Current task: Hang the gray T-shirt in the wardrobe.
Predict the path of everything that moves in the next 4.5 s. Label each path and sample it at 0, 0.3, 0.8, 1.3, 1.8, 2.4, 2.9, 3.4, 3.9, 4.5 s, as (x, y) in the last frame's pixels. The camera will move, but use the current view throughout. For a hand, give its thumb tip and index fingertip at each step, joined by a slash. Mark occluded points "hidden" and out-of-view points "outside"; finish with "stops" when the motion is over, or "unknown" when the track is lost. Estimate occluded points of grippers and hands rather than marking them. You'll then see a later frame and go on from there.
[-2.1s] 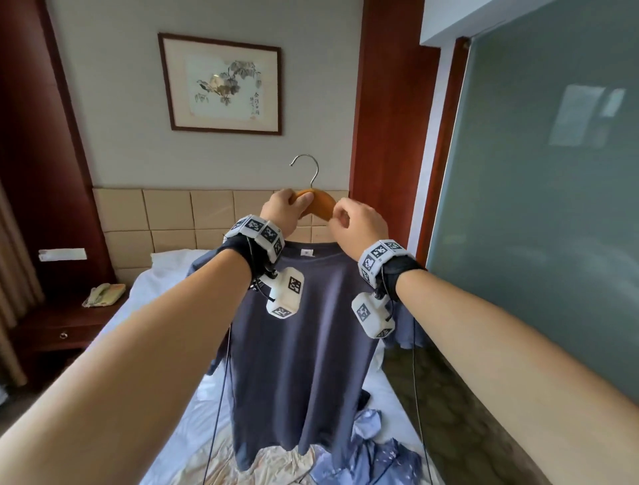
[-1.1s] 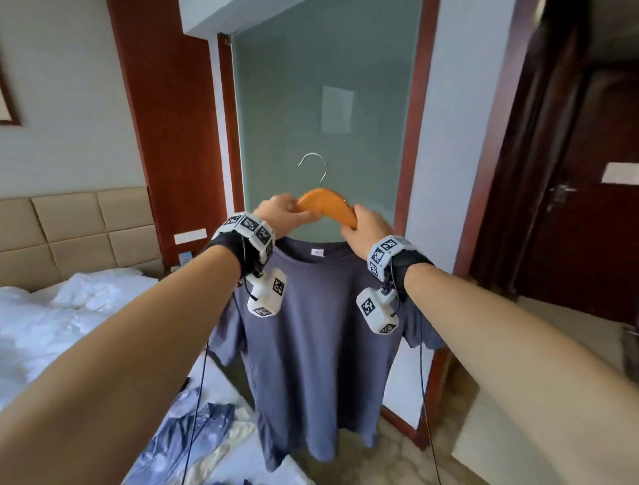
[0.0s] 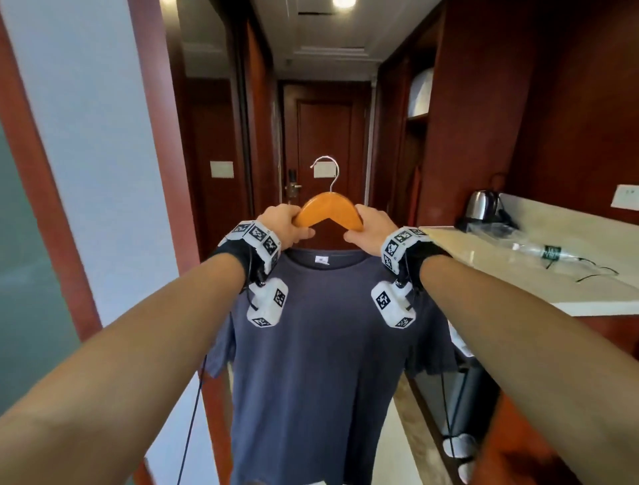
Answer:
gray T-shirt: (318, 365) (357, 313) (371, 258) (357, 224) (364, 207) (376, 195) (392, 192) (416, 202) (433, 206) (427, 196)
wooden hanger: (329, 205) (360, 196) (370, 176) (361, 164) (370, 159) (385, 157) (409, 161) (431, 174) (444, 180) (436, 172)
red T-shirt: hidden hidden (418, 177) (418, 177) (418, 177) (418, 177) (418, 177) (418, 177) (414, 194) (409, 194)
left hand: (317, 232)/(309, 227) (348, 217)/(341, 215) (360, 192)/(354, 192) (352, 176)/(350, 175) (363, 169)/(362, 169) (381, 166)/(378, 166) (403, 167)/(399, 169) (422, 171)/(425, 172) (433, 179)/(431, 181) (427, 180)/(426, 179)
right hand: (347, 236)/(351, 229) (375, 218)/(377, 212) (381, 191)/(384, 186) (370, 176)/(373, 172) (378, 169)/(381, 166) (392, 166)/(396, 162) (414, 168)/(419, 165) (434, 179)/(436, 177) (447, 184)/(449, 184) (439, 176)/(442, 174)

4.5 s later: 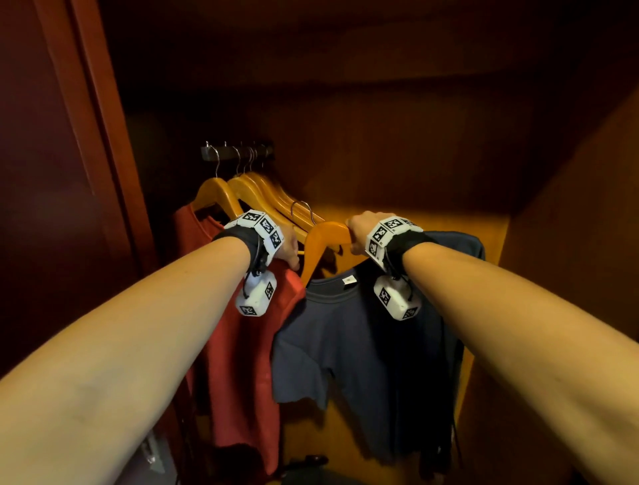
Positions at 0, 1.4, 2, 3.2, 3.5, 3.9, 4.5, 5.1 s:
gray T-shirt: (379, 350) (393, 349) (353, 307) (319, 309) stops
wooden hanger: (327, 235) (317, 219) (285, 180) (266, 181) (266, 181) (266, 181) hidden hidden
wooden hanger: hidden hidden hidden hidden hidden (254, 188) (256, 190) (257, 172)
red T-shirt: (245, 345) (267, 345) (260, 322) (251, 311) (251, 311) (251, 311) (242, 313) (254, 316)
left hand: (298, 271)/(288, 266) (300, 260)/(298, 263) (264, 185)/(263, 190) (228, 158)/(209, 144) (245, 181)/(193, 145) (245, 184)/(216, 176) (243, 186)/(212, 175) (244, 179)/(208, 174)
right hand: (352, 249)/(354, 239) (331, 242)/(336, 227) (292, 199)/(303, 192) (252, 204)/(257, 193) (261, 207)/(259, 206) (265, 209)/(266, 202) (270, 217)/(273, 206) (271, 194)/(279, 193)

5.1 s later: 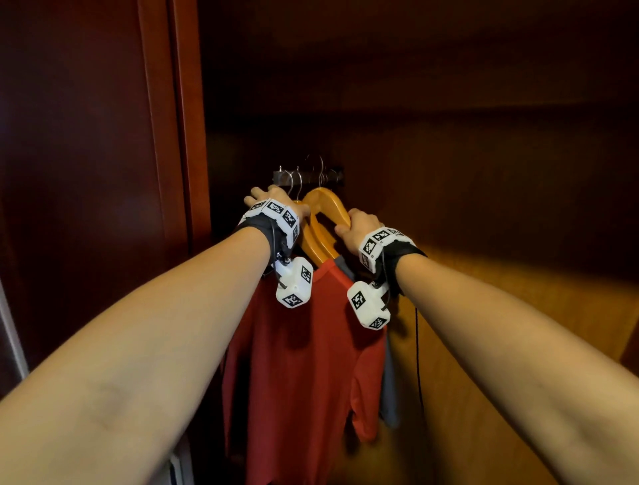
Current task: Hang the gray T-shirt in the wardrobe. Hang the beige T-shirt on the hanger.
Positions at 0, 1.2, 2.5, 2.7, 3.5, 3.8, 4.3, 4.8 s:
wooden hanger: (326, 201) (443, 272) hidden hidden hidden hidden hidden hidden
red T-shirt: (305, 365) (264, 356) hidden hidden hidden hidden hidden hidden
left hand: (312, 208)/(276, 199) (434, 269)/(440, 259) unknown
right hand: (338, 225)/(346, 224) (453, 314)/(479, 328) unknown

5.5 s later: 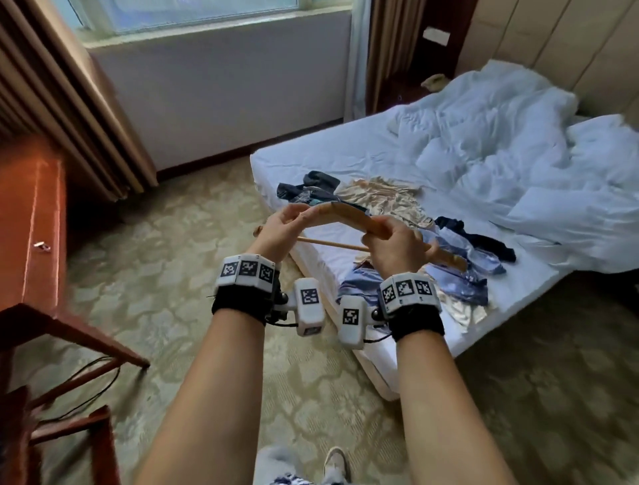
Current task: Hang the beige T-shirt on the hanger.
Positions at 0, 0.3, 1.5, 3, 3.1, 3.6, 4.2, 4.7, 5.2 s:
wooden hanger: (337, 213) (350, 167) (380, 123) (369, 167) (369, 168) (369, 170) (386, 142) (409, 102) (425, 42)
beige T-shirt: (384, 198) (384, 198) (384, 198) (385, 188) (385, 188) (386, 188) (380, 164) (394, 138) (384, 99)
left hand: (317, 206)/(316, 208) (332, 159)/(330, 163) (371, 115)/(371, 122) (343, 180)/(341, 183) (345, 179)/(343, 182) (345, 178)/(341, 182) (369, 145)/(369, 144) (401, 90)/(402, 94) (425, 20)/(422, 30)
right hand: (366, 229)/(368, 217) (365, 183)/(370, 176) (377, 125)/(379, 125) (371, 169)/(368, 168) (371, 170)/(368, 169) (367, 172)/(368, 171) (385, 147)/(385, 144) (406, 106)/(405, 108) (411, 46)/(425, 37)

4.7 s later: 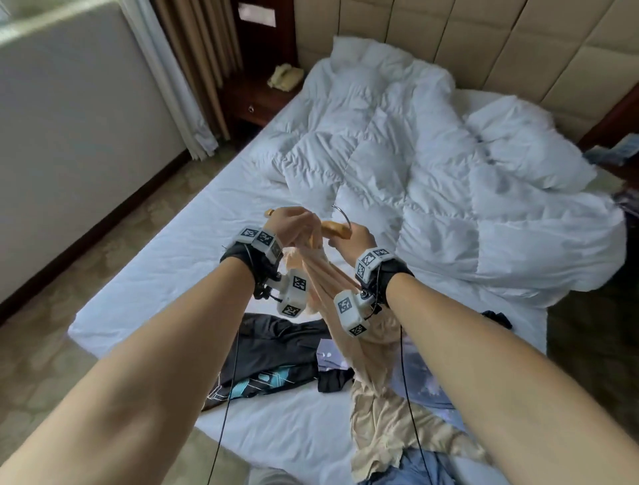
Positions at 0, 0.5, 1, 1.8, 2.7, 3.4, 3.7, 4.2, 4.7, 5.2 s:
wooden hanger: (333, 230) (347, 155) (349, 112) (295, 122) (370, 148) (379, 213) (367, 233) (354, 249) (363, 250) (327, 241)
beige T-shirt: (334, 295) (308, 291) (291, 216) (215, 196) (262, 228) (235, 303) (228, 311) (231, 313) (233, 316) (240, 303)
left hand: (316, 221)/(319, 225) (345, 130)/(341, 145) (248, 11)/(264, 12) outside (211, 133)/(220, 138) (240, 204)/(243, 210) (228, 213)/(228, 216) (205, 197)/(206, 192) (225, 197)/(231, 194) (266, 209)/(276, 215)
right hand: (333, 241)/(332, 240) (324, 174)/(339, 141) (360, 111)/(370, 118) (264, 143)/(301, 133) (357, 170)/(389, 148) (366, 220)/(368, 219) (380, 218)/(367, 234) (369, 229)/(358, 247) (380, 227)/(365, 250) (329, 217)/(335, 241)

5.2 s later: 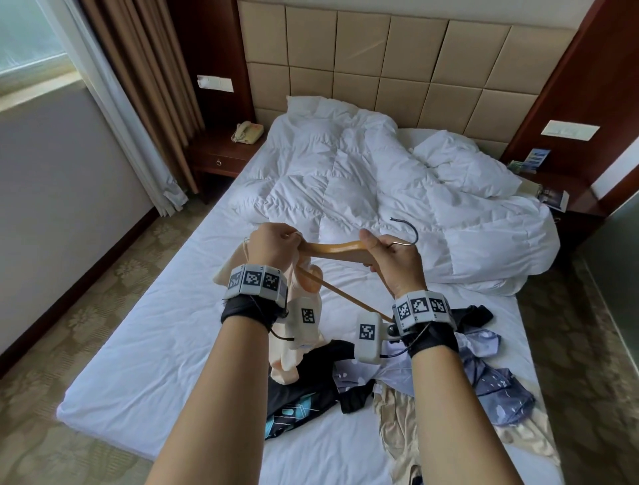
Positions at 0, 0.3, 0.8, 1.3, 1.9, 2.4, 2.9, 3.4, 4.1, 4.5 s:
wooden hanger: (357, 251) (346, 241) (354, 211) (354, 196) (355, 182) (346, 164) (334, 145) (338, 129) (347, 134) (365, 119)
beige T-shirt: (288, 320) (296, 314) (311, 291) (315, 289) (308, 271) (300, 262) (320, 244) (328, 247) (332, 248) (346, 244)
left hand: (297, 236)/(305, 239) (318, 230)/(324, 240) (337, 197)/(342, 207) (386, 181)/(363, 179) (376, 175)/(359, 179) (372, 157)/(335, 154) (340, 120)/(327, 134) (336, 94)/(318, 115) (344, 106)/(325, 119) (364, 88)/(337, 106)
right hand: (360, 231)/(362, 251) (343, 259)/(346, 234) (339, 230)/(339, 219) (347, 209)/(348, 198) (365, 197)/(353, 177) (357, 194)/(345, 199) (401, 199)/(404, 204) (448, 217)/(448, 216) (433, 185)/(440, 194) (413, 142)/(407, 163)

